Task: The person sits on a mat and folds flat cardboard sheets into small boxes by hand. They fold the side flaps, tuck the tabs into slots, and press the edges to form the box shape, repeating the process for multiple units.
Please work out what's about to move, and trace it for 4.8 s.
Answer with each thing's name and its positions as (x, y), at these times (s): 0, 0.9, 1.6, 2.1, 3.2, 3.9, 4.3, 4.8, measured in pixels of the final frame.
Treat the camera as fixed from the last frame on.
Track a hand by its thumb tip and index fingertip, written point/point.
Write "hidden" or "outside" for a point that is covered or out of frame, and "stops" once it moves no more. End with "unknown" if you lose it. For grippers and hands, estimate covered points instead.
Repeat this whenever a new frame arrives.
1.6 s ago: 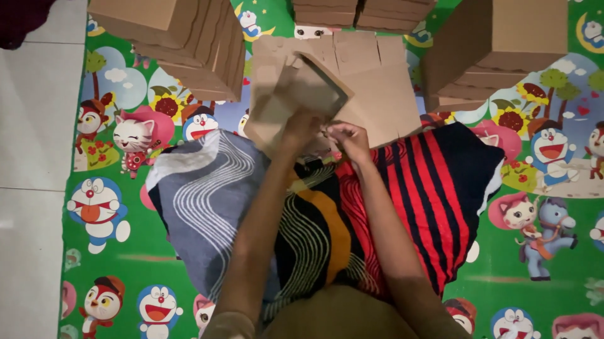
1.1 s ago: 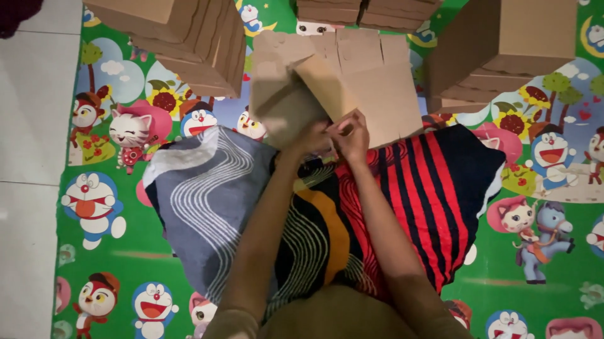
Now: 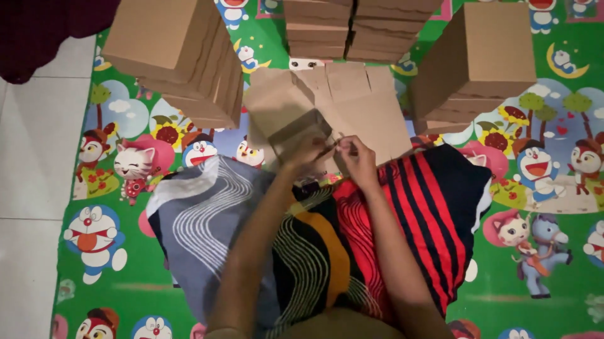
small brown cardboard box: (297, 122) (299, 121) (306, 125) (304, 127) (306, 128) (313, 133) stops
left hand: (334, 148)/(332, 146) (338, 159)/(333, 153) (317, 163)/(303, 150) (279, 146)/(275, 147) (292, 158)/(272, 140) (288, 150)/(285, 144) (286, 154)/(286, 146) (286, 152)/(285, 140)
right hand: (339, 147)/(340, 143) (336, 149)/(341, 152) (335, 158)/(344, 158) (332, 164)/(338, 170) (336, 147)/(351, 153) (342, 146)/(351, 156) (346, 143)/(346, 132) (346, 144)/(343, 137)

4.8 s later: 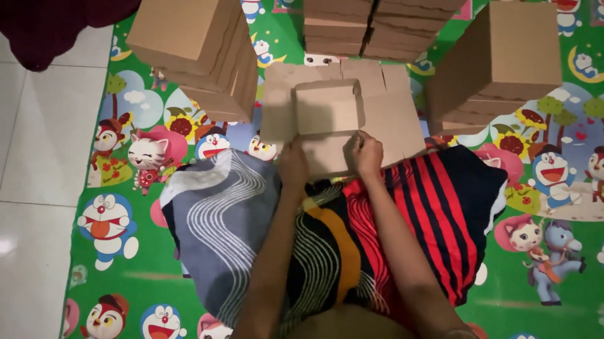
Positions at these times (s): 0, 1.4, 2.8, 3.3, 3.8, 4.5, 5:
small brown cardboard box: (327, 130) (330, 133) (335, 135) (332, 123) (340, 109) (327, 133) (339, 131)
left hand: (299, 147)/(299, 134) (306, 161)/(305, 151) (300, 150)/(292, 144) (297, 108)/(290, 102) (307, 94)/(306, 73) (292, 133)/(291, 112) (309, 141)/(304, 135)
right hand: (360, 140)/(357, 133) (364, 165)/(359, 155) (360, 170)/(365, 169) (366, 111)/(378, 111) (380, 106)/(374, 89) (378, 136)/(376, 113) (360, 143)/(369, 132)

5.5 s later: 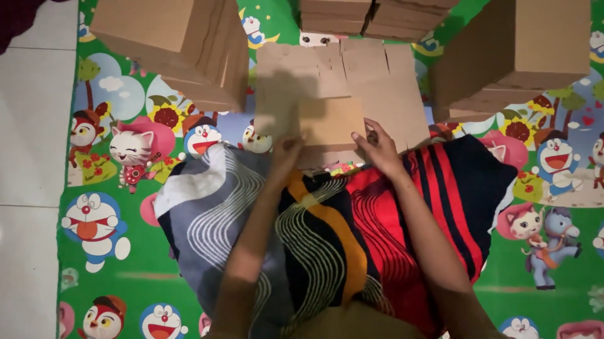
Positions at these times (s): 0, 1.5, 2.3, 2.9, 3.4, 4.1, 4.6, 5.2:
small brown cardboard box: (331, 123) (325, 123) (322, 123) (325, 134) hidden hidden hidden hidden
flat die-cut cardboard sheet: (340, 89) (340, 89) (340, 89) (340, 89) (340, 89) (347, 104) (340, 106) (340, 110)
left hand: (301, 139)/(296, 138) (294, 140)/(289, 139) (295, 135)/(283, 121) (279, 126)/(282, 118) (279, 136)/(284, 132) (304, 151)/(282, 140) (274, 128)/(267, 122) (284, 138)/(270, 127)
right hand: (352, 136)/(361, 121) (353, 132)/(357, 132) (352, 134)/(355, 124) (367, 139)/(371, 119) unknown

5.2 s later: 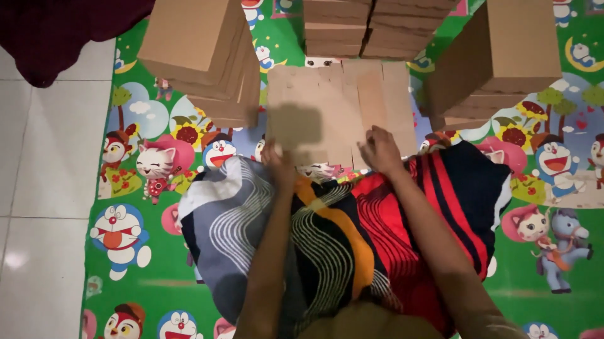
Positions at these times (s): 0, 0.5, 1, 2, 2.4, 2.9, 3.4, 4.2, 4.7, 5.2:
flat die-cut cardboard sheet: (338, 115) (335, 114) (336, 115) (329, 104) (326, 105) (328, 106) (331, 106) (329, 120) (330, 118) (335, 123)
left hand: (289, 148)/(276, 138) (306, 159)/(300, 144) (310, 161)/(302, 144) (323, 156)/(317, 134) (320, 162)/(319, 130) (324, 154)/(319, 128) (299, 151)/(274, 143) (289, 169)/(290, 141) (291, 149)/(283, 124) (302, 142)/(291, 139)
right hand: (366, 145)/(367, 136) (366, 142)/(371, 99) (369, 130)/(386, 121) (326, 158)/(321, 132) (330, 139)/(326, 119) (310, 103)/(310, 87) (310, 132)/(317, 112) (370, 140)/(384, 118) stops

